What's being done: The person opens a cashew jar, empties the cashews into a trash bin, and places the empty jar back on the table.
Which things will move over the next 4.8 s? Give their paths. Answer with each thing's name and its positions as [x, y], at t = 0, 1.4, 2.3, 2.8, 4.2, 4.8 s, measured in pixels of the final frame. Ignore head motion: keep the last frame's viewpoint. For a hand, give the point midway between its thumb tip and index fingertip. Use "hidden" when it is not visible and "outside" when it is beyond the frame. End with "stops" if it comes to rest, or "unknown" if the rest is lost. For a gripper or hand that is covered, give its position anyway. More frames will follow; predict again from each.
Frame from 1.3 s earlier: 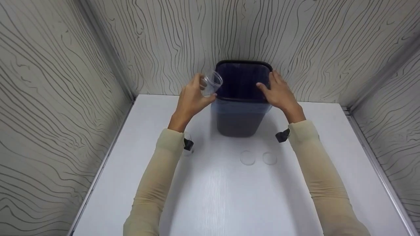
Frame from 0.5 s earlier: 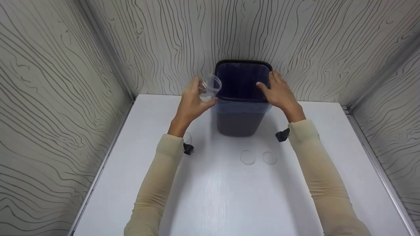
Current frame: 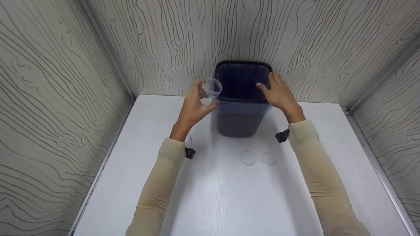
clear plastic jar: [210, 91] [210, 102] [210, 109] [212, 113] [212, 122] [214, 127]
left hand: [217, 97] [219, 109] [220, 115] [222, 119] [222, 128] [223, 132]

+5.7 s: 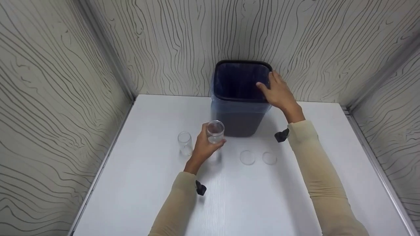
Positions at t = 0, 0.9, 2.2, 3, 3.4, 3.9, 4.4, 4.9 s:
clear plastic jar: [215, 133] [214, 139] [211, 143] stops
left hand: [225, 138] [224, 143] [221, 148] [220, 148] [219, 148] [219, 146] [220, 141] [217, 134]

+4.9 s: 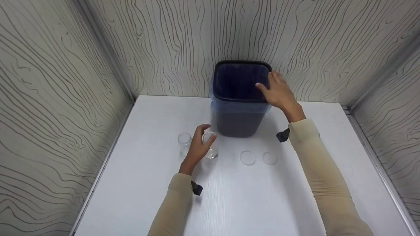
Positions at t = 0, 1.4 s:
left hand: [217, 135] [213, 120]

